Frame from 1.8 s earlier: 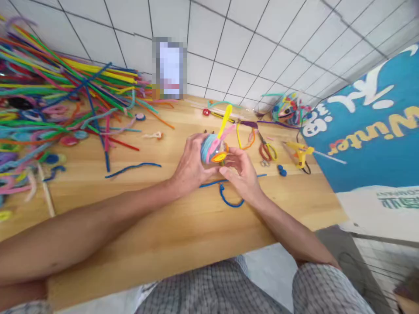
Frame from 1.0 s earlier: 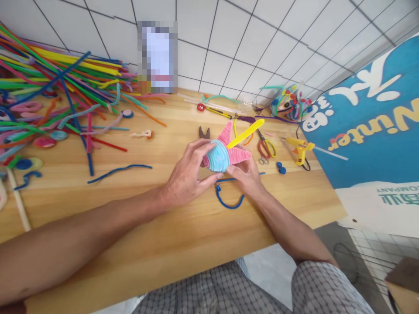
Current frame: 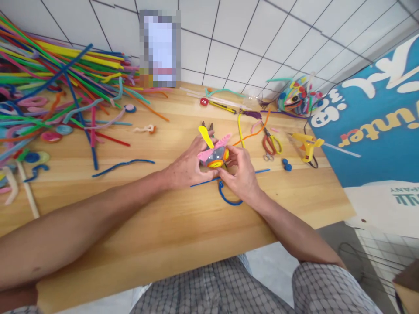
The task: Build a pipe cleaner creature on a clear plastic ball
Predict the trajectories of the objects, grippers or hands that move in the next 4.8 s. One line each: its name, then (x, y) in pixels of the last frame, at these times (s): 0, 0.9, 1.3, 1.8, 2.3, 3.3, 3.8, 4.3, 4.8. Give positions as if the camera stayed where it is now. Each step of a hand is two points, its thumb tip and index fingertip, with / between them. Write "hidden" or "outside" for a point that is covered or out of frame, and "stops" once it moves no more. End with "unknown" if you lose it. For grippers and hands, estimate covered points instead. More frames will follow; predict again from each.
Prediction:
left hand: (219, 173)/(222, 144) (216, 154)/(211, 143) (219, 167)/(214, 141) stops
right hand: (215, 168)/(223, 146) (210, 166)/(222, 156) (227, 142)/(227, 137) (211, 136)/(224, 145) (212, 136)/(228, 146) (216, 145)/(220, 145) (214, 146)/(219, 146) stops

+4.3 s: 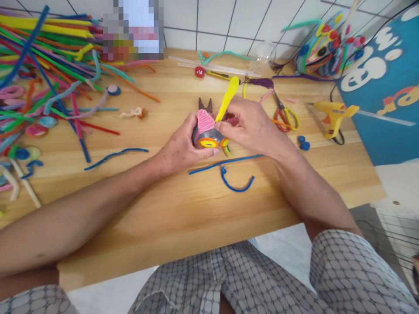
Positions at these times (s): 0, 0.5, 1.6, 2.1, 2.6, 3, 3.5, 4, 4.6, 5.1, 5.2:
left hand: (221, 152)/(212, 123) (220, 152)/(212, 122) (222, 151)/(211, 125) (223, 152)/(211, 123) (219, 153)/(214, 122) (217, 153)/(215, 122) (213, 142)/(212, 117) (214, 144)/(214, 118) (216, 148)/(215, 119) (220, 154)/(215, 133) (220, 154)/(214, 135)
right hand: (213, 126)/(219, 126) (209, 127)/(217, 125) (224, 120)/(231, 123) (224, 117)/(229, 114) (215, 127)/(219, 127) (220, 137)/(221, 128) (226, 144)/(227, 132) (230, 138)/(231, 141) (227, 138)/(227, 124) (221, 110)/(231, 111) (220, 105)/(232, 111)

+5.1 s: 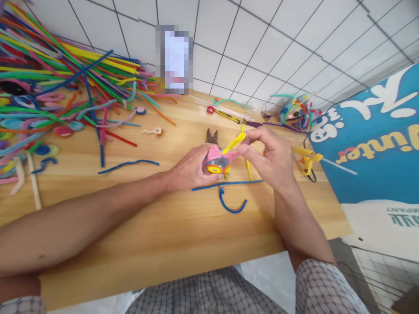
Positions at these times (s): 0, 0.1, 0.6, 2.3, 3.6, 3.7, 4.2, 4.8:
clear ball creature with pink ears and yellow loop: (216, 160) (217, 160) (216, 158) hidden (209, 137) (209, 137) (214, 144) (213, 146)
left hand: (222, 176)/(219, 158) (222, 176)/(218, 160) (222, 174)/(217, 147) unknown
right hand: (233, 144)/(238, 145) (232, 141)/(238, 146) (232, 126)/(243, 137) (239, 118)/(244, 116) (240, 133)/(242, 143) (245, 131)/(246, 142) (223, 151)/(224, 147) (207, 164)/(220, 148)

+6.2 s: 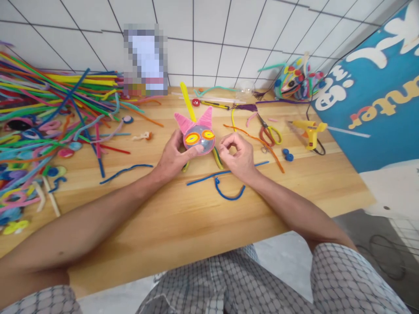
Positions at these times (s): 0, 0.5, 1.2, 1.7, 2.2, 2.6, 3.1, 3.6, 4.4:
left hand: (204, 149)/(195, 132) (206, 148)/(196, 136) (207, 148)/(199, 137) (206, 151)/(198, 139) (201, 142)/(195, 132) (202, 144)/(195, 134) (202, 144)/(194, 135) (207, 148)/(197, 139) (202, 144)/(201, 144)
right hand: (219, 146)/(223, 149) (231, 129)/(230, 134) (223, 134)/(224, 135) (226, 129)/(227, 135) (207, 150)/(213, 133) (213, 145)/(214, 148) (223, 150)/(226, 153) (215, 151)/(214, 152) (226, 164)/(226, 164)

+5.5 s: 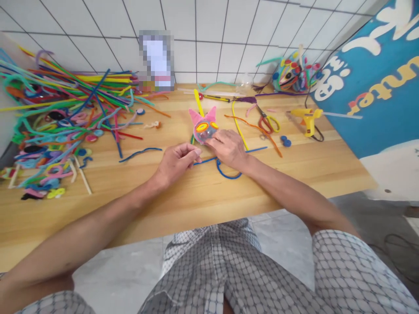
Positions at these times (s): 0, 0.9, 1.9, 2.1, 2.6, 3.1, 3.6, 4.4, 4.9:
left hand: (205, 150)/(198, 157) (214, 169)/(209, 176) (217, 174)/(213, 180) (218, 173)/(213, 180) (216, 168)/(210, 176) (194, 145)/(190, 147) (198, 140)/(195, 142) (178, 122)/(172, 132) (193, 133)/(187, 141)
right hand: (205, 144)/(202, 145) (212, 180)/(206, 178) (204, 139)/(207, 140) (205, 138)/(202, 135) (197, 132)/(196, 131) (203, 137)/(207, 120) (201, 142)/(210, 118) (208, 140)/(217, 115) (205, 150)/(216, 117)

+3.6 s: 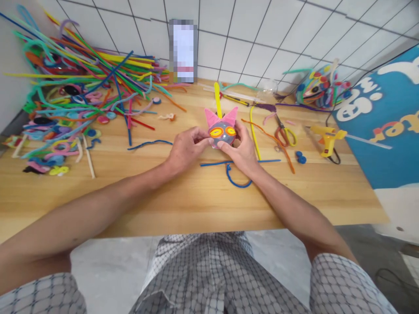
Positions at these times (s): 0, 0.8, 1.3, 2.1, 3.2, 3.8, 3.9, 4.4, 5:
clear ball creature with pink ears and yellow loop: (222, 132) (229, 131) (224, 137) (228, 133) (224, 136) (223, 140) (222, 140) (224, 137) (225, 134)
left hand: (212, 141)/(208, 142) (196, 120)/(188, 129) (211, 133)/(202, 141) (208, 143)/(205, 144) (207, 142)/(209, 140) (207, 140)/(209, 143) (206, 141)/(206, 144) (202, 135)/(203, 138) (211, 148)/(209, 148)
right hand: (215, 144)/(228, 120) (224, 143)/(236, 118) (218, 153)/(235, 121) (224, 148)/(238, 119) (220, 152)/(232, 124) (217, 158)/(231, 126) (216, 160)/(230, 127) (219, 153)/(233, 125) (217, 150)/(233, 125)

